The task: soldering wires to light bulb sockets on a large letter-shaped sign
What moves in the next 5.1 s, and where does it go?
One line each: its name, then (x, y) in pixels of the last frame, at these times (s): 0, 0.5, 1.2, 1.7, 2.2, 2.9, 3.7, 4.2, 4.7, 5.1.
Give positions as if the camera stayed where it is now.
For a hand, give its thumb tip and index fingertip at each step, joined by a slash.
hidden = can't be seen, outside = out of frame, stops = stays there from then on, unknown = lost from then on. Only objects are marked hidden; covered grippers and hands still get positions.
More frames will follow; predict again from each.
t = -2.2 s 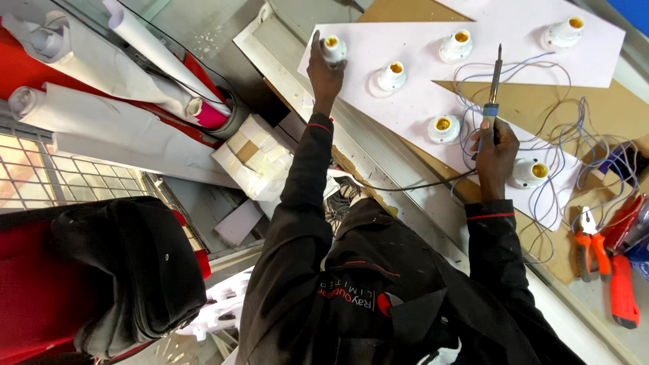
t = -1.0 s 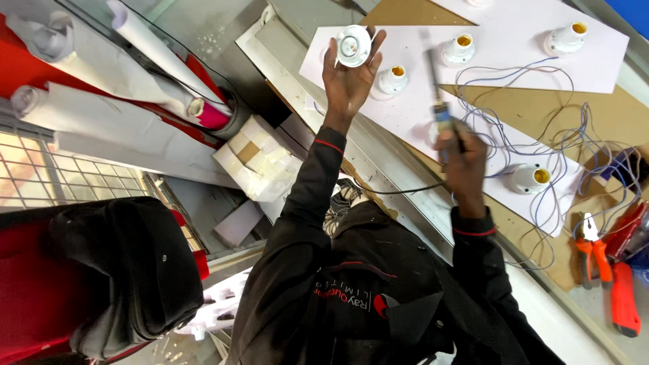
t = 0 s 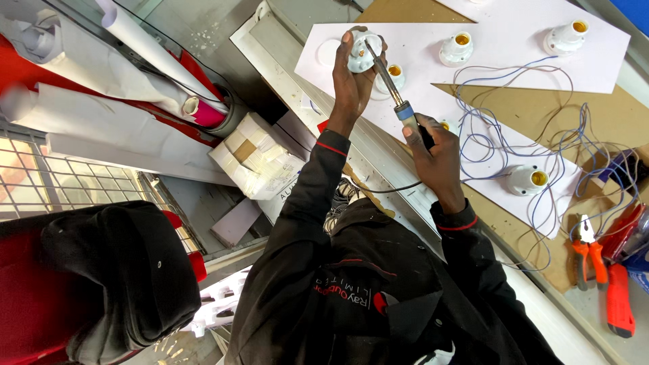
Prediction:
white bulb socket: (361, 51) (339, 60) (339, 84) (314, 106) (270, 143) (303, 182) (315, 160) (322, 165) (296, 166) (319, 146)
blue-handled soldering iron: (403, 109) (386, 122) (385, 153) (366, 176) (321, 215) (366, 244) (366, 241) (367, 246) (343, 233) (355, 255)
left hand: (348, 36)/(365, 33) (332, 52)/(341, 44) (335, 80)/(340, 67) (313, 110)/(318, 88) (268, 156)/(278, 127) (308, 193)/(307, 165) (299, 162)/(291, 123) (301, 159)/(306, 128) (281, 154)/(298, 135) (303, 142)/(306, 115)
right hand: (405, 126)/(414, 144) (387, 142)/(391, 147) (385, 170)/(388, 151) (363, 194)/(371, 198) (318, 234)/(326, 216) (362, 266)/(371, 244) (366, 265)/(371, 245) (366, 268)/(374, 242) (338, 250)/(350, 233) (358, 272)/(357, 275)

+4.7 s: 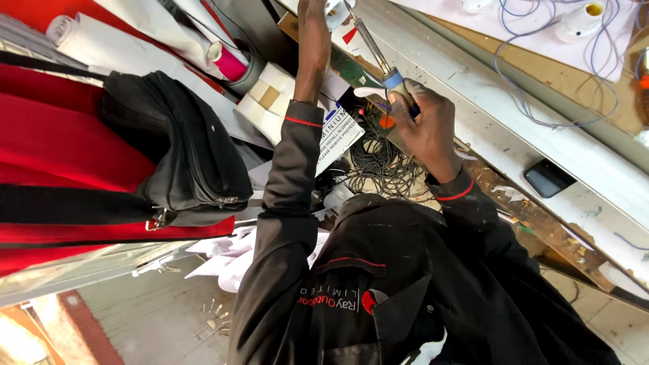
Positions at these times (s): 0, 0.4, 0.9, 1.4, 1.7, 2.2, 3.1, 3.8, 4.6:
white bulb socket: (337, 11) (353, 15) (340, 10) (352, 5) stops
blue-handled soldering iron: (391, 79) (411, 81) (392, 80) (408, 72) (408, 69) (403, 70) (405, 71) (411, 65) (406, 72)
left hand: outside (338, 6)/outside (318, 1)/outside outside outside outside outside outside outside
right hand: (389, 98)/(398, 83) (417, 93)/(412, 113) (408, 89)/(385, 102) (405, 89)/(419, 85) (408, 85)/(407, 87) (418, 76)/(395, 93) (411, 80)/(402, 90) (409, 79)/(426, 73) (405, 85)/(404, 90)

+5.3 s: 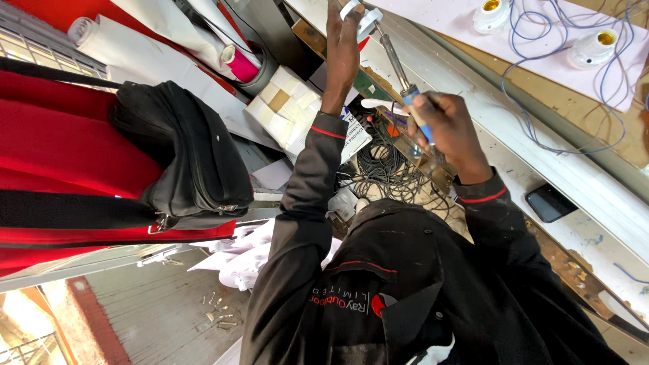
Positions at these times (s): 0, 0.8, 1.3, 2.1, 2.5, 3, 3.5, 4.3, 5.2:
white bulb socket: (364, 19) (341, 16) (341, 21) (339, 17) (323, 27) (395, 74) (355, 53) (330, 49) (335, 42)
blue-handled soldering iron: (410, 94) (423, 86) (399, 79) (397, 85) (412, 84) (438, 53) (418, 85) (397, 94) (400, 96)
left hand: (354, 22)/outside (324, 4)/outside (325, 4)/(348, 2) (323, 4)/outside (292, 10)/(317, 6) (374, 66)/(400, 57) (325, 40)/(351, 38) (304, 34)/(327, 32) (322, 32)/(337, 24)
right hand: (415, 103)/(409, 120) (420, 101)/(414, 103) (402, 108)/(408, 79) (405, 113)/(402, 88) (403, 113)/(405, 99) (406, 75)/(416, 67) (418, 109)/(427, 91) (407, 118)/(412, 97) (406, 121)/(415, 99)

